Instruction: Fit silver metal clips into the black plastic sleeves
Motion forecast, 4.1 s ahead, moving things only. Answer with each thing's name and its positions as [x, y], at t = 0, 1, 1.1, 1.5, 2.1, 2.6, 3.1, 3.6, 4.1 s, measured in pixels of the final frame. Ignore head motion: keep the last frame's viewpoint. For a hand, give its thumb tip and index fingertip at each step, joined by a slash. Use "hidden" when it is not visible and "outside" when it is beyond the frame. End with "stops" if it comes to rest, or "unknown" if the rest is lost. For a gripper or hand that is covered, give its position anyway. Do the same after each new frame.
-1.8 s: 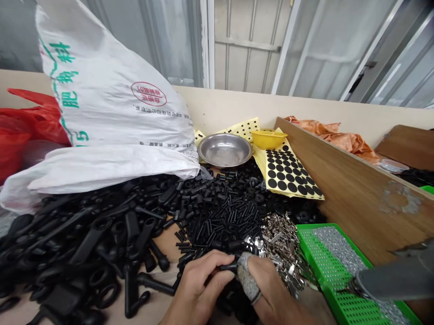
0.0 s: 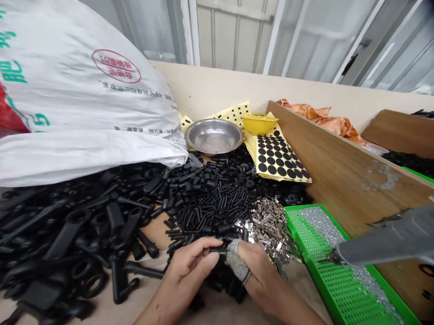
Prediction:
black plastic sleeve: [221, 252] [189, 236] hidden hidden hidden hidden hidden hidden hidden
black plastic sleeve: hidden hidden hidden hidden hidden hidden [182, 204] [185, 205] [193, 206]
left hand: [216, 255]/[222, 249] [189, 237]/[195, 233] [183, 225]/[191, 222] [184, 206]/[198, 204] [187, 204]/[199, 198] [188, 208]/[197, 203] [186, 203]/[192, 202] [186, 204]/[189, 198] [193, 204]/[191, 201]
right hand: [234, 258]/[237, 272] [215, 210]/[212, 213] [211, 207]/[206, 206] [217, 205]/[210, 202] [207, 210]/[204, 201] [208, 211]/[202, 203] [217, 202]/[212, 200] [199, 213]/[199, 204] [220, 190]/[219, 195]

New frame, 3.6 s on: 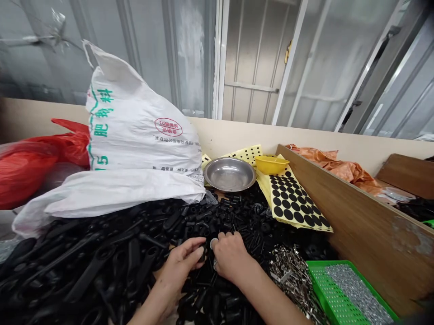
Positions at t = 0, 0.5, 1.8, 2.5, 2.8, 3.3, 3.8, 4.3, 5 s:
black plastic sleeve: [204, 249] [212, 251] [232, 276] [235, 285] [239, 301] outside hidden hidden hidden
thin black plastic pin: hidden [235, 230] [239, 264] hidden hidden hidden hidden hidden hidden
left hand: [206, 248]/[207, 241] [213, 249]/[210, 245] [230, 267]/[231, 272] [235, 277]/[236, 280] [240, 299]/[239, 297] [246, 318]/[250, 322] [177, 276]/[183, 279] [177, 279]/[184, 287] [206, 270]/[212, 274]
right hand: [215, 259]/[215, 248] [239, 235]/[237, 240] [254, 275]/[249, 288] [257, 297]/[252, 312] [250, 302]/outside outside outside [238, 294]/[227, 295] [235, 279]/[221, 281]

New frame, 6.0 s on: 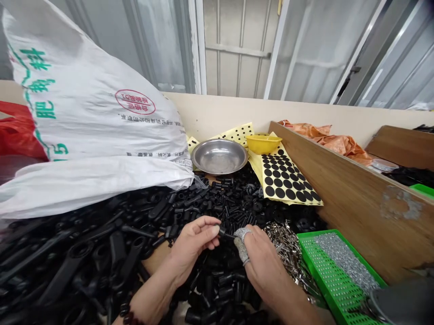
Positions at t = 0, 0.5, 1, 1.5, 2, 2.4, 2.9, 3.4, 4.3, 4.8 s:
black plastic sleeve: [221, 231] [229, 250] [232, 266] [230, 271] [230, 267] hidden hidden hidden hidden hidden
black plastic sleeve: hidden hidden hidden hidden hidden hidden hidden hidden [225, 244] [231, 251]
left hand: [219, 227]/[222, 226] [228, 246]/[230, 244] [229, 262]/[234, 259] [228, 271]/[234, 267] unknown
right hand: [253, 252]/[240, 253] [246, 259]/[239, 267] [243, 268]/[241, 287] [245, 279]/[242, 295] [250, 277]/[248, 288] [246, 302]/[237, 308] [246, 308]/[234, 305] [251, 280]/[235, 267] [245, 245]/[232, 246] [254, 261]/[239, 253]

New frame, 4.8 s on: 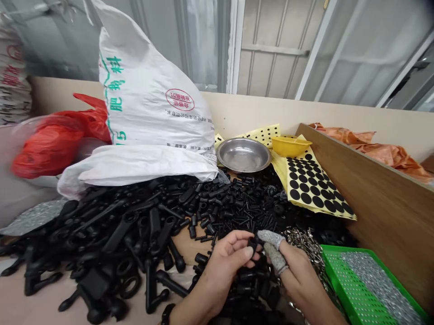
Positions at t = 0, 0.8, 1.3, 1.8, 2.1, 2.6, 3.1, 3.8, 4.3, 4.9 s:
black plastic sleeve: [253, 244] [259, 256] [257, 270] [261, 288] [256, 281] hidden hidden hidden hidden hidden
black plastic sleeve: hidden hidden hidden hidden hidden [245, 256] [254, 275] [240, 272] hidden hidden
left hand: [254, 248]/[254, 238] [254, 255]/[257, 246] [254, 269]/[256, 266] [256, 293]/[271, 289] [252, 286]/[263, 280] [243, 260]/[247, 253] [248, 276]/[255, 274] [238, 274]/[244, 269] [193, 232]/[194, 234] [196, 228]/[197, 232]
right hand: [275, 259]/[260, 248] [280, 268]/[268, 251] [284, 290]/[271, 296] [270, 293]/[266, 312] [274, 289]/[269, 304] [274, 266]/[258, 263] [278, 295]/[265, 298] [271, 252]/[257, 243] [267, 244]/[255, 239] [274, 260]/[258, 251]

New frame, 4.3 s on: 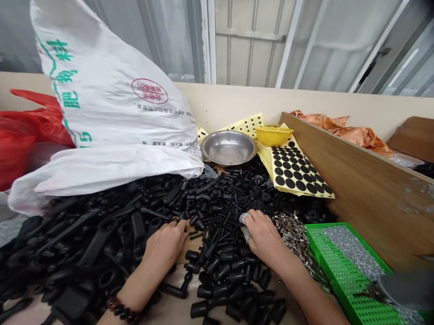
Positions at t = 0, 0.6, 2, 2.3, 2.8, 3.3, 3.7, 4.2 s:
black plastic sleeve: hidden hidden [240, 262] [241, 269] [242, 271] [246, 275] [249, 254] hidden
left hand: [182, 231]/[183, 232] [185, 227]/[186, 230] [239, 259]/[243, 259] [239, 262]/[245, 262] [238, 272]/[247, 269] [238, 275]/[249, 271] [244, 254]/[252, 249] [203, 238]/[207, 236]
right hand: [256, 232]/[245, 229] [263, 245]/[247, 240] [257, 273]/[252, 286] [259, 277]/[256, 291] [260, 284]/[254, 292] [256, 277]/[256, 297] [257, 258]/[262, 276] [285, 289]/[274, 289]

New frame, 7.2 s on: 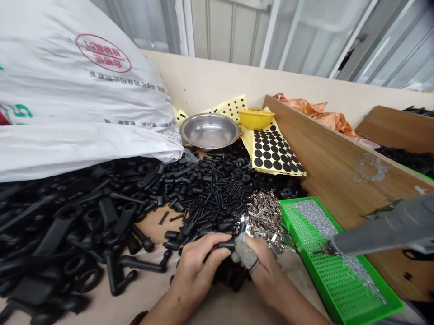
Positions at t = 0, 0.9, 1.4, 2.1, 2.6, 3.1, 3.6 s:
black plastic sleeve: hidden hidden hidden hidden [207, 221] [220, 216] [214, 222]
left hand: [225, 248]/[233, 244] [229, 255]/[238, 252] [222, 244]/[230, 236] [169, 219]/[175, 224] [207, 222]/[205, 229] [174, 212]/[186, 207] [199, 224]/[207, 217]
right hand: [240, 249]/[244, 265] [246, 255]/[249, 269] [255, 253]/[247, 258] [257, 245]/[241, 243] [222, 231]/[214, 236] [235, 220]/[230, 227] [239, 231]/[227, 236]

